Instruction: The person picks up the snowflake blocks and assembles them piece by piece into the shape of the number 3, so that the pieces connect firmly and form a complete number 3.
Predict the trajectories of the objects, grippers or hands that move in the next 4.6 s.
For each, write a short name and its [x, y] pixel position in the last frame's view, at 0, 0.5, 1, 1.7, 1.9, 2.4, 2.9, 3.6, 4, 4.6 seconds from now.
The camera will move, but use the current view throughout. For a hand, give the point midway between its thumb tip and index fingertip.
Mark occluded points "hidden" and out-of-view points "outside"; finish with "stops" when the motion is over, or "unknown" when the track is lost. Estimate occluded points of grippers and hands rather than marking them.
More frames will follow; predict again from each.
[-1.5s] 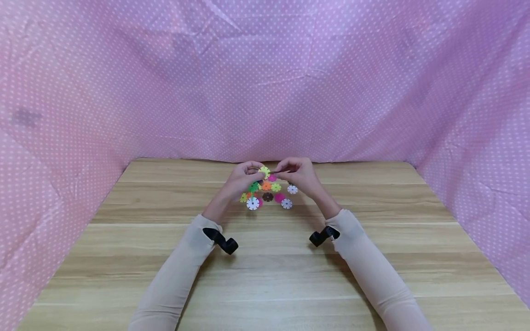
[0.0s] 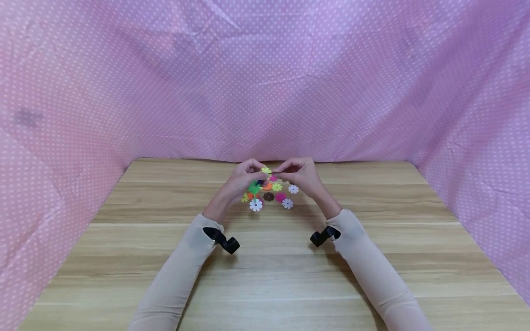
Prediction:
white snowflake block: [287, 203] [287, 203] [287, 203] [286, 203] [286, 203] [288, 205] [285, 179] [280, 172] stops
right hand: [274, 173] [275, 174] [286, 194] [283, 205] [283, 206] [285, 205] [282, 178] [280, 170] stops

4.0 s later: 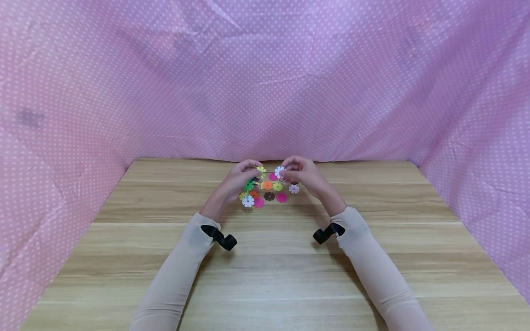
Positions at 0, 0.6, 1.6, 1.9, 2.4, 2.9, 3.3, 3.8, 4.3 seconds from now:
multicolored chain of snowflake blocks: [249, 186] [250, 186] [250, 185] [250, 185] [250, 186] [251, 187] [253, 187] [253, 195] [255, 197]
left hand: [260, 170] [262, 169] [265, 169] [265, 170] [266, 171] [268, 171] [268, 168] [271, 174] [266, 173]

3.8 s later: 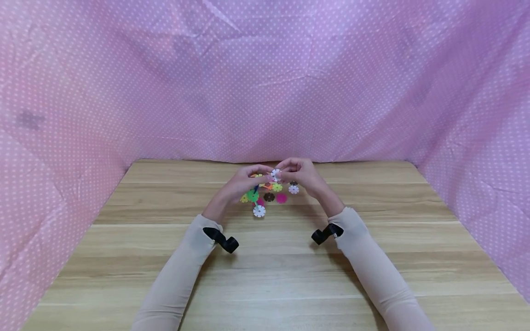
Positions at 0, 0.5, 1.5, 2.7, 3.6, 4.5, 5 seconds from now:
white snowflake block: [276, 175] [272, 172] [271, 174] [267, 173] [266, 172] [263, 175] [264, 176]
pink snowflake block: [282, 198] [282, 198] [280, 199] [279, 179] [276, 173] stops
right hand: [275, 172] [283, 180] [278, 200] [279, 178] [277, 173] [273, 176] [273, 177]

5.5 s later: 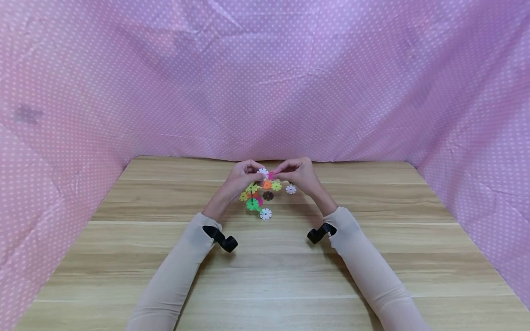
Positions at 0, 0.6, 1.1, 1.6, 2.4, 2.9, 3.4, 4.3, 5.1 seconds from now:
white snowflake block: [291, 188] [291, 188] [291, 188] [291, 188] [292, 191] [283, 178] [280, 174] stops
right hand: [272, 175] [271, 176] [281, 175] [292, 187] [291, 193] [281, 177] [280, 171] stops

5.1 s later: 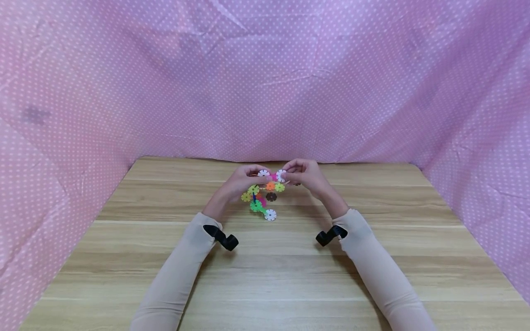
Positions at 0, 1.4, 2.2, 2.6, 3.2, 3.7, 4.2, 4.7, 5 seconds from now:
white snowflake block: [263, 174] [263, 173] [263, 171] [264, 172] [261, 184] [256, 184] stops
white snowflake block: [281, 176] [280, 176] [280, 173] [280, 174] [277, 178] [273, 177] stops
right hand: [281, 173] [281, 173] [281, 170] [281, 170] [276, 175] [283, 178] [281, 188] [277, 189] [277, 189]

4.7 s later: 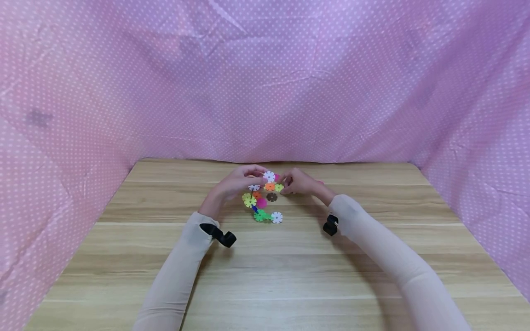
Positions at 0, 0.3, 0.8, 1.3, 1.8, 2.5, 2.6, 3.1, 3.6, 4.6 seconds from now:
yellow snowflake block: [279, 188] [279, 188] [280, 189] [281, 190] [281, 182] [277, 177] stops
right hand: [277, 189] [277, 189] [280, 191] [281, 189] [280, 181] [278, 177] [278, 177] [277, 177] [278, 180] [273, 180]

